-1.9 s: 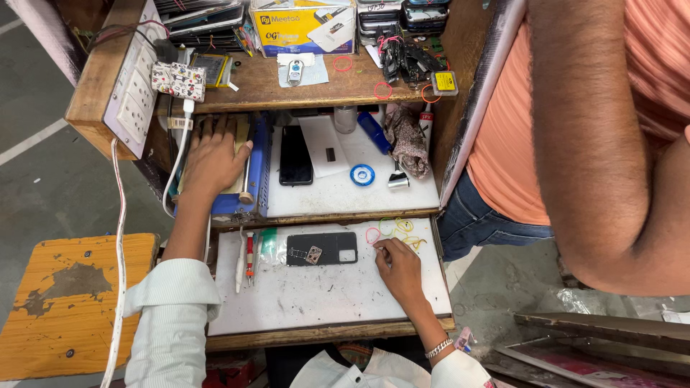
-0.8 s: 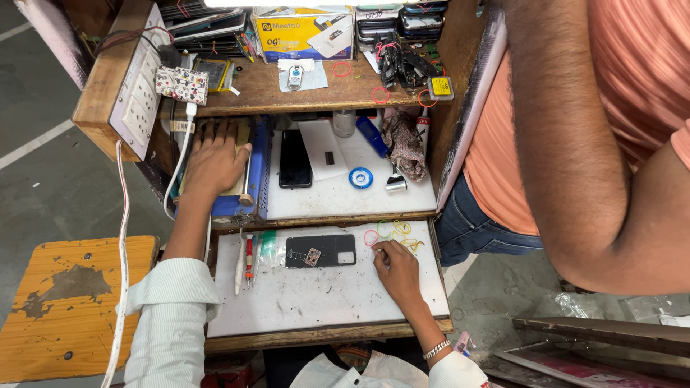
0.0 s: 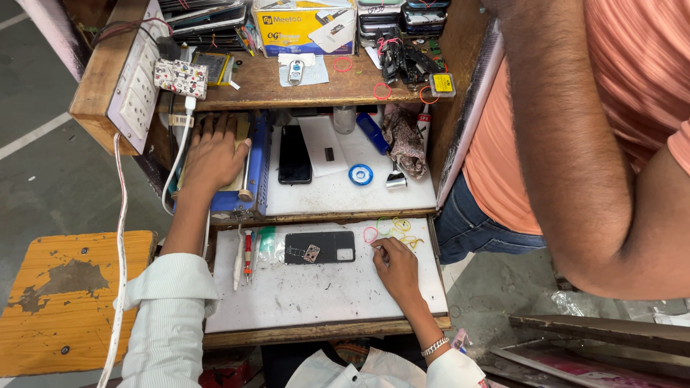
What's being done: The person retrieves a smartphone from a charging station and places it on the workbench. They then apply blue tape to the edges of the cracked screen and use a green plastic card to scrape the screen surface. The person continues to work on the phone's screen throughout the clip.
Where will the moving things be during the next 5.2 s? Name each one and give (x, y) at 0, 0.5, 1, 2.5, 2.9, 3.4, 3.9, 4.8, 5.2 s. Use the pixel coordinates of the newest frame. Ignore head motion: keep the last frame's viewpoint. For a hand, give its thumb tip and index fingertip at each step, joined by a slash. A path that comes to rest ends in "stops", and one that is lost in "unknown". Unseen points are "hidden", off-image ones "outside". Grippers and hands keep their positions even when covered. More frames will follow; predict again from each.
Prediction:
small blue and white spool: (360, 175) (360, 175) (360, 175) (360, 175) (360, 175) (360, 175) (360, 175) (368, 184) (375, 223)
left hand: (259, 129)/(236, 110) (259, 129)/(238, 102) (257, 129)/(238, 109) (246, 137)/(231, 122) (239, 158)/(212, 144) (304, 274)/(304, 267) (298, 291)/(301, 287) (313, 276)/(317, 269) (355, 232)/(353, 224)
right hand: (373, 248)/(372, 242) (372, 248)/(371, 241) (373, 249)/(372, 242) (373, 249)/(372, 242) (373, 249)/(373, 244) (367, 212)/(363, 203) (342, 187)/(353, 163) (358, 190)/(364, 177) (374, 233)/(376, 219)

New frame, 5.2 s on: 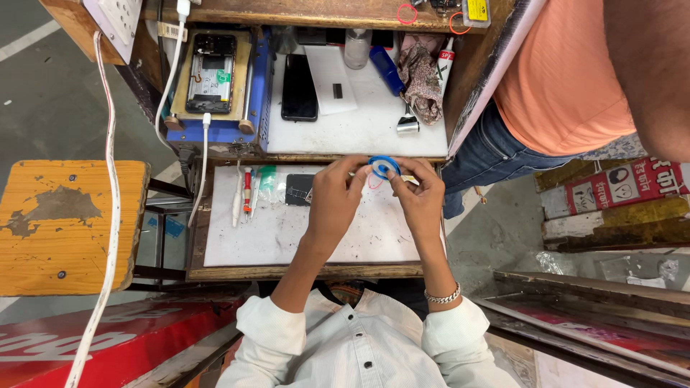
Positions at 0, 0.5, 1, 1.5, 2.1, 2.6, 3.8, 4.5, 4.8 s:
small blue and white spool: (384, 167) (378, 193) (392, 186) (399, 181) (403, 187) (402, 185) (389, 200) (442, 195) (431, 205)
left hand: (369, 168)/(367, 160) (351, 179)/(358, 186) (340, 179)/(344, 186) (337, 185)/(343, 189) (323, 188)/(328, 188) (351, 269)/(353, 275) (351, 202)/(355, 199) (238, 79)/(218, 60) (239, 72)/(215, 57)
right hand: (388, 172)/(391, 158) (376, 184)/(368, 174) (387, 184)/(386, 173) (399, 179)/(398, 164) (401, 181)/(398, 167) (400, 183)/(398, 175) (370, 200)/(376, 194) (428, 188)/(433, 186) (418, 197)/(423, 195)

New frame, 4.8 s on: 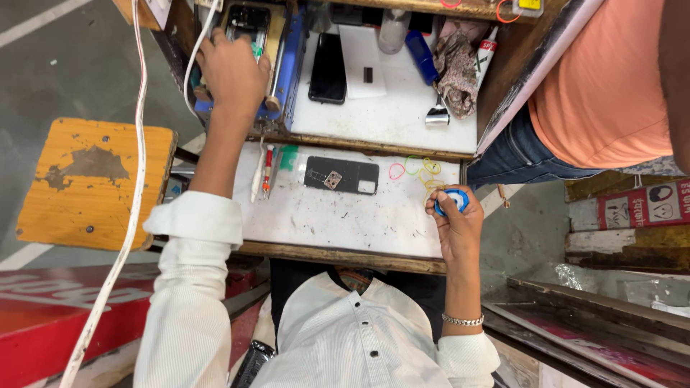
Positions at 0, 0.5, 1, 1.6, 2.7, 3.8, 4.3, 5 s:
black smartphone with cracked screen and open back: (245, 38) (231, 22) (296, 149) (346, 250) (364, 232) (364, 229) (360, 235) (360, 235)
small blue and white spool: (452, 202) (457, 208) (463, 212) (453, 214) (414, 212) stops
white charging cable: (187, 86) (189, 94) (200, 175) (212, 259) (304, 250) (297, 245) (305, 250) (305, 250)
left hand: (271, 45)/(248, 28) (254, 39)/outside unknown
right hand: (440, 192)/(445, 190) (446, 196)/(450, 195) (452, 203)/(457, 200) (440, 206)/(446, 204) (400, 194)/(405, 192) (397, 200)/(402, 196) (398, 209)/(406, 197) (422, 215)/(431, 195)

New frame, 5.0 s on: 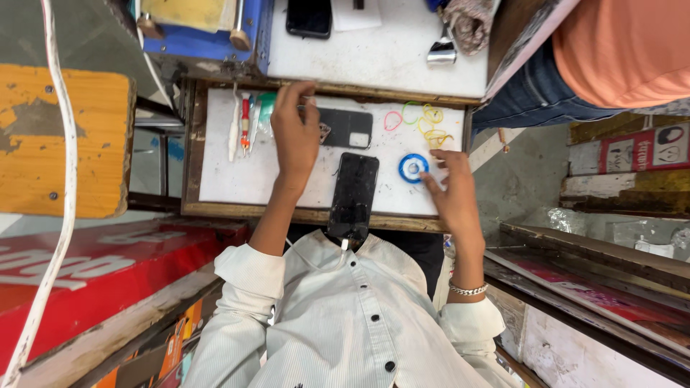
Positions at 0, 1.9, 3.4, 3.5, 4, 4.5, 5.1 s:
small metal blade: (359, 4) hidden hidden hidden (332, 154) stops
left hand: (314, 91)/(319, 74) (290, 157)/(291, 148) (340, 157)/(335, 154) (335, 152)/(333, 147) (332, 147)/(333, 144) (333, 150)/(334, 148) (328, 154)/(327, 150)

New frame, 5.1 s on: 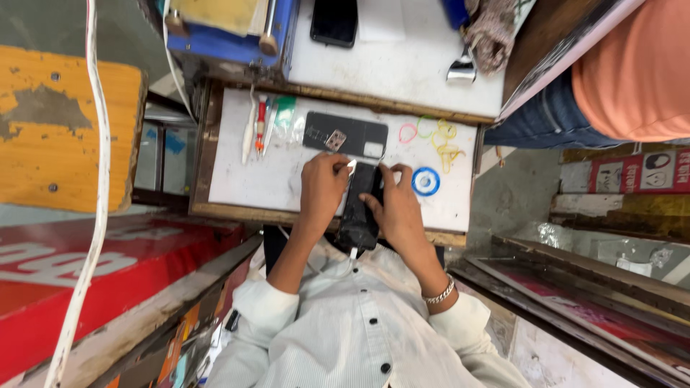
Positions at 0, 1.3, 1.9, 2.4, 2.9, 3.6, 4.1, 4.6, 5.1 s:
small blue and white spool: (425, 181) (426, 184) (450, 206) (441, 216) (446, 209) (404, 227) (390, 244) (383, 211) (373, 210)
left hand: (350, 165)/(349, 161) (381, 172)/(383, 165) (419, 219)/(424, 223) (412, 221)/(413, 203) (377, 214)/(384, 222) (354, 210)/(359, 216) (366, 231)/(375, 221) (353, 249)/(355, 260) (317, 177)/(329, 163)
right hand: (362, 196)/(383, 164) (423, 185)/(440, 177) (450, 207)/(457, 189) (439, 219)/(445, 198) (440, 209)/(438, 190) (399, 236)/(388, 223) (372, 249)/(368, 240) (376, 216)/(376, 217) (366, 202)/(359, 195)

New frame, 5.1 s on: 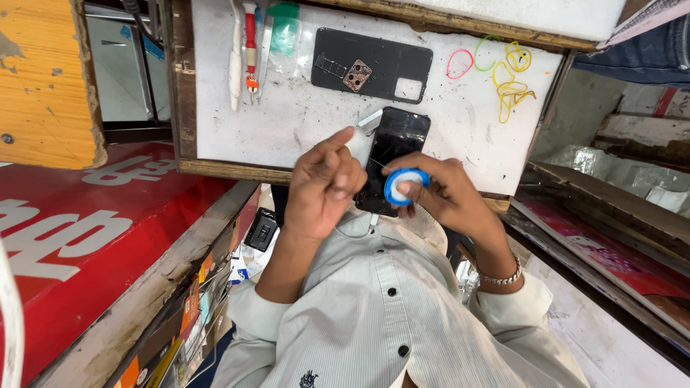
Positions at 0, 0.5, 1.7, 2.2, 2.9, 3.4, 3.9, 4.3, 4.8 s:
small blue and white spool: (405, 186) (424, 122) (455, 66) (442, 80) (437, 104) (432, 110) stops
left hand: (333, 158)/(350, 136) (382, 119)/(354, 144) (366, 88)/(351, 103) (362, 88)/(345, 105) (357, 91)/(342, 103) (354, 93)/(342, 105) (353, 91)/(343, 106) (353, 90)/(342, 104) (352, 100)/(343, 115)
right hand: (400, 188)/(391, 175) (400, 128)/(404, 130) (434, 65)/(426, 82) (423, 99)/(409, 92) (408, 130)/(406, 97) stops

